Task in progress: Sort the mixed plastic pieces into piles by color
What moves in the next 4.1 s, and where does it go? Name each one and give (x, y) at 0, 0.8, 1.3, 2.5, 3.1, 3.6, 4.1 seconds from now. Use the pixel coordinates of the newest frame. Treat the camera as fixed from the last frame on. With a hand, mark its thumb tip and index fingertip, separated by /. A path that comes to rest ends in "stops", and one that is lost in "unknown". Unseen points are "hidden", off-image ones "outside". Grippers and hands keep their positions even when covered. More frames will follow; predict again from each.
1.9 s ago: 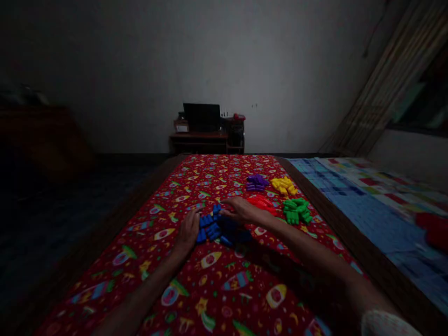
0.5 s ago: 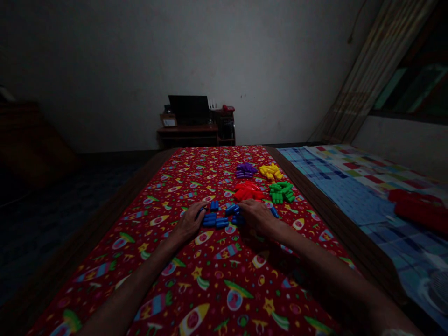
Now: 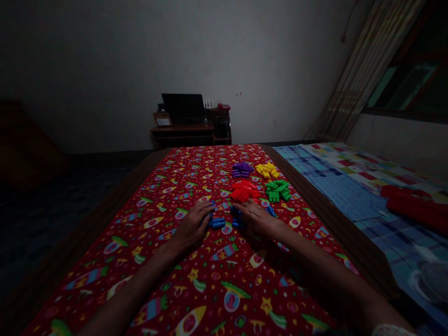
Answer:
bunch of blue plastic blocks: (223, 220) (247, 217) (271, 214) (273, 215) (274, 215) (266, 216) (267, 215)
left hand: (209, 216)/(216, 207) (243, 222)/(244, 216) (236, 234)/(244, 225) (238, 226)/(242, 225) (244, 234)/(241, 222) (209, 228)/(213, 217) (230, 230)/(232, 212)
right hand: (244, 218)/(232, 205) (255, 222)/(250, 213) (278, 211)/(277, 214) (263, 225)/(261, 229) (247, 239)/(236, 231) (266, 215)/(264, 213) (236, 233)/(227, 223)

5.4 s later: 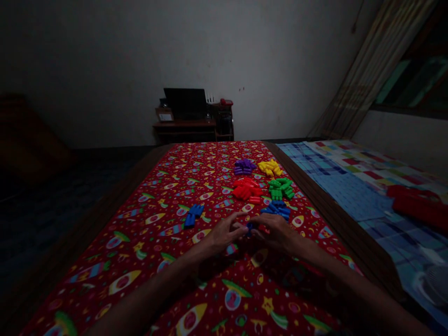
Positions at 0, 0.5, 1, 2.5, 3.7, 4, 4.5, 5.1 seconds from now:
left hand: (249, 229)/(248, 214) (235, 227)/(240, 227) (234, 227)/(239, 229) (189, 207)/(194, 205) (221, 225)/(221, 234) (205, 216)/(208, 212) (212, 221)/(211, 211) (233, 221)/(237, 213)
right hand: (254, 232)/(245, 227) (281, 203)/(278, 203) (277, 208)/(272, 206) (266, 225)/(262, 216) (232, 243)/(228, 243) (235, 277)/(226, 260) (279, 225)/(275, 207) (258, 216)/(252, 212)

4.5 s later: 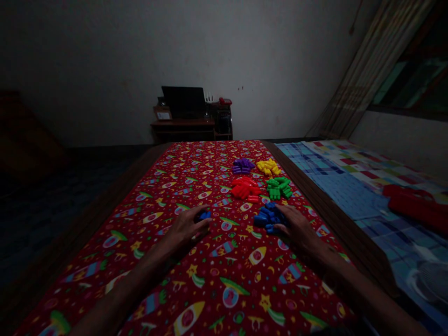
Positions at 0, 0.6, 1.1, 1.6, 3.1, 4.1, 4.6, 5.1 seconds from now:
bunch of green plastic blocks: (279, 188) (279, 188) (279, 188) (279, 188) (279, 188) (261, 188) (254, 200) (254, 200)
bunch of red plastic blocks: (246, 189) (246, 189) (246, 189) (246, 189) (246, 189) (243, 192) (238, 197) (237, 196)
bunch of yellow plastic blocks: (268, 167) (268, 167) (268, 167) (268, 167) (268, 167) (268, 167) (262, 168) (231, 170)
bunch of purple plastic blocks: (243, 166) (243, 166) (243, 166) (243, 166) (243, 166) (243, 166) (243, 166) (219, 168)
left hand: (210, 219)/(209, 210) (231, 219)/(236, 211) (194, 208)/(198, 204) (154, 203)/(158, 198) (158, 203)/(162, 202) stops
right hand: (277, 223)/(274, 205) (256, 214)/(250, 210) (270, 196)/(265, 195) (305, 175)/(298, 181) (302, 175)/(296, 181) (264, 172)/(258, 180) (269, 150)/(264, 158) (229, 155)/(221, 161)

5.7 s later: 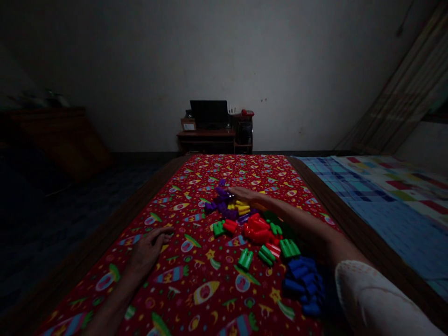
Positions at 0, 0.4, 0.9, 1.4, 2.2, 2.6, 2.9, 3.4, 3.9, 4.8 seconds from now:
bunch of blue plastic blocks: (305, 284) (305, 284) (306, 282) (226, 247) (212, 237) (212, 237) (201, 283) (198, 220) (199, 239) (196, 241)
bunch of green plastic blocks: (280, 235) (280, 235) (257, 233) (260, 229) (211, 230) (202, 235) (206, 237) (203, 224) (201, 214) (178, 283)
bunch of red plastic blocks: (257, 231) (257, 236) (237, 251) (227, 240) (206, 219) (200, 221) (196, 221) (189, 220) (182, 220) (168, 224)
bunch of yellow plastic blocks: (244, 204) (237, 214) (231, 214) (229, 212) (211, 203) (210, 200) (211, 213) (210, 194) (188, 193) (168, 260)
bunch of purple plastic blocks: (226, 209) (214, 224) (214, 224) (201, 215) (210, 202) (207, 193) (196, 214) (209, 188) (198, 195) (171, 214)
left hand: (167, 234)/(172, 233) (196, 249)/(203, 231) (294, 287)/(296, 279) (197, 238)/(204, 226) (194, 218)/(184, 197) (202, 198)/(199, 194) (210, 282)/(217, 238) (197, 226)/(196, 204) (175, 223)/(167, 205) (183, 224)/(189, 207)

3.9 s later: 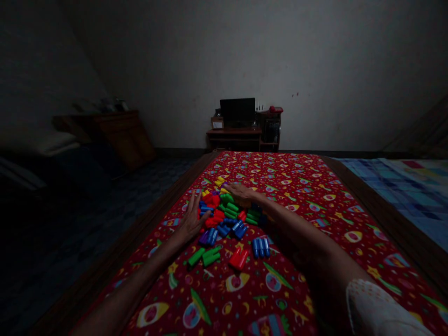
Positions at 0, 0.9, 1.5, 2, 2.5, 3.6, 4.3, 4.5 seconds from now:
bunch of blue plastic blocks: (227, 230) (227, 229) (226, 229) (230, 230) (236, 229) (240, 244) stops
bunch of green plastic blocks: (230, 207) (211, 267) (217, 237) (222, 224) (224, 218) (246, 233) stops
bunch of red plastic blocks: (212, 210) (201, 214) (191, 218) (198, 217) (210, 210) (235, 216) (236, 210) (238, 209)
bunch of yellow plastic blocks: (219, 186) (204, 244) (210, 227) (207, 232) (212, 227) (211, 236) (219, 219) (219, 219)
bunch of purple plastic blocks: (230, 188) (207, 203) (203, 214) (223, 204) (227, 204) (248, 207) (248, 213) (250, 212)
left hand: (208, 212)/(200, 195) (217, 214)/(221, 198) (219, 269)/(224, 238) (191, 219)/(190, 205) (200, 190)/(205, 185) (215, 223)/(218, 204) (216, 226)/(206, 197) (208, 203)/(211, 192)
right hand: (221, 187)/(222, 194) (216, 221)/(212, 203) (222, 256)/(215, 225) (245, 263)/(245, 227) (301, 225)/(294, 213) (320, 225)/(313, 221) stops

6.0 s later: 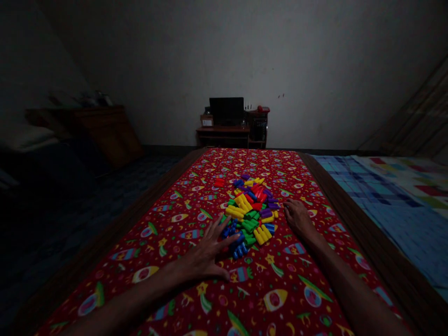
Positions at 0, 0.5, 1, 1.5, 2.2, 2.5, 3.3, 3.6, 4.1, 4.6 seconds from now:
bunch of blue plastic blocks: (237, 241) (250, 229) (234, 204) (236, 213) (228, 224) stops
bunch of green plastic blocks: (249, 226) (261, 226) (253, 202) (245, 207) (241, 210) (242, 214) stops
bunch of red plastic blocks: (256, 196) (260, 195) (261, 190) (259, 191) (247, 196) (249, 200) stops
bunch of yellow plastic blocks: (239, 207) (248, 190) (235, 190) (241, 189) (247, 193) (244, 197) stops
bunch of purple plastic blocks: (268, 202) (268, 202) (270, 192) (250, 183) (249, 185) (252, 189) stops
small yellow plastic block: hidden hidden hidden hidden hidden (266, 188) (262, 185) (264, 182) (286, 187) (297, 177)
left hand: (229, 282)/(238, 237) (253, 200)/(254, 188) (264, 224)/(271, 222) (237, 221)/(236, 198) (236, 174)/(241, 175) (211, 178)/(214, 173) (198, 195)/(199, 188) stops
right hand: (285, 207)/(280, 206) (285, 207)/(279, 206) (284, 207)/(279, 205) (268, 186)/(264, 183) (251, 173)/(253, 186) (270, 179)/(268, 186) (263, 189)/(263, 190) (265, 185)/(265, 182) (288, 187)/(286, 183) (290, 186)/(291, 191)

